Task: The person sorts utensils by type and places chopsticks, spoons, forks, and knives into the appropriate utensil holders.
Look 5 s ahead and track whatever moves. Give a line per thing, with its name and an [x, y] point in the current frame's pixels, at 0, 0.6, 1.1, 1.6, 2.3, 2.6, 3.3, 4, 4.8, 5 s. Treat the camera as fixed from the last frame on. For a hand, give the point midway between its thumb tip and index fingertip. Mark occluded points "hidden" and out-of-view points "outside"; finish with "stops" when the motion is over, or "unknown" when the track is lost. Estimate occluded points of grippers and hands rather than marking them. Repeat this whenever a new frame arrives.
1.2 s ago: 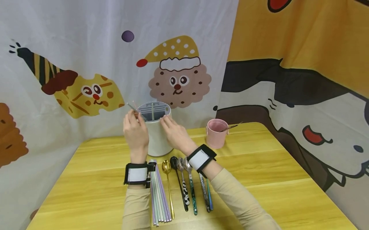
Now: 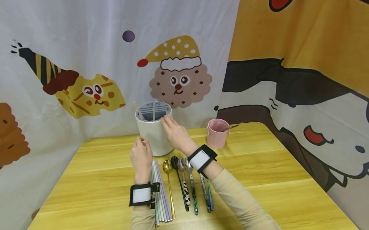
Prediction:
lavender chopstick: hidden hidden hidden hidden [141, 158] [138, 143] [133, 135] [134, 121] [142, 114] [141, 111]
left hand: [146, 142] [149, 170] [151, 174] [151, 173] [139, 150] [136, 141] [131, 137] [132, 121] [142, 114] [143, 117]

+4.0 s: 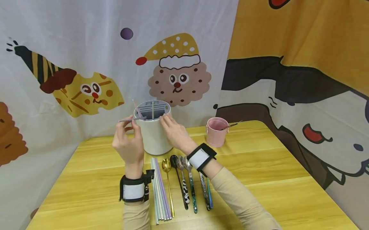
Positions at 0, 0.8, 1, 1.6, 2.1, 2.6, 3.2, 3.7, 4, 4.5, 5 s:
lavender chopstick: [133, 119] [140, 113] [140, 110] stops
pale green chopstick: [155, 192] [155, 192] [155, 192] [155, 192] [155, 192] [155, 192] [152, 189] [143, 173] [138, 160] [131, 140] [125, 135]
left hand: [131, 120] [141, 113] [142, 116] [144, 134] [146, 148] [147, 173] [151, 176] [145, 165] [137, 156] [129, 139] [123, 137]

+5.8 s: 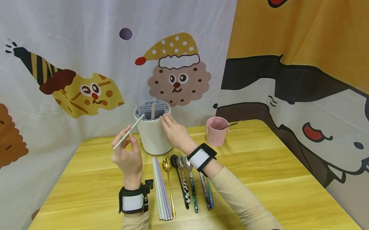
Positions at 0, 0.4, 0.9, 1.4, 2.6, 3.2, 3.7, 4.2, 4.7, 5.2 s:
pale green chopstick: [129, 132] [132, 120] [139, 112] [141, 107] stops
pale green chopstick: [156, 189] [156, 189] [156, 189] [156, 189] [156, 189] [156, 189] [156, 189] [151, 181] [144, 160] [137, 144]
left hand: [128, 132] [131, 121] [140, 112] [142, 122] [151, 168] [153, 177] [155, 177] [151, 170] [142, 155] [135, 142]

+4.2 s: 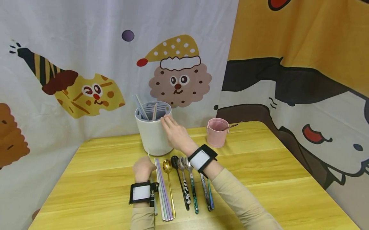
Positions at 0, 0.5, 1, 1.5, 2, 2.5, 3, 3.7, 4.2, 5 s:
pale green chopstick: [152, 181] [145, 161] [138, 144] [129, 136] [127, 136] [127, 136] [128, 134] [132, 114] [151, 110] [151, 110]
left hand: [152, 171] [143, 156] [136, 142] [131, 136] [127, 135] [128, 134] [129, 133] [132, 113] [137, 112] [143, 127]

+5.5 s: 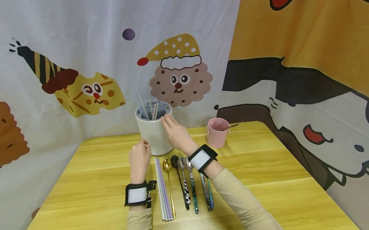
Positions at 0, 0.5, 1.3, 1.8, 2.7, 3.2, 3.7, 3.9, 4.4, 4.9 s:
pale pink chopstick: [159, 190] [159, 190] [159, 190] [157, 189] [145, 159] [141, 144] [135, 134] [133, 132] [130, 134] [133, 132]
left hand: [149, 145] [154, 169] [156, 177] [157, 175] [143, 152] [139, 138] [134, 133] [133, 133] [130, 133] [133, 130]

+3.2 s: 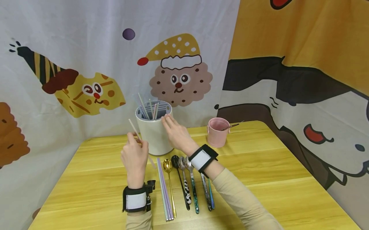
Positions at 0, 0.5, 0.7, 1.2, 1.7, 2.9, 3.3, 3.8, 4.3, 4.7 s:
pale pink chopstick: [142, 144] [136, 134] [133, 132] [131, 134] [133, 132] [152, 112] stops
left hand: [139, 138] [135, 133] [133, 133] [131, 133] [133, 130] [146, 131] [149, 136] [155, 156] [156, 175] [160, 175]

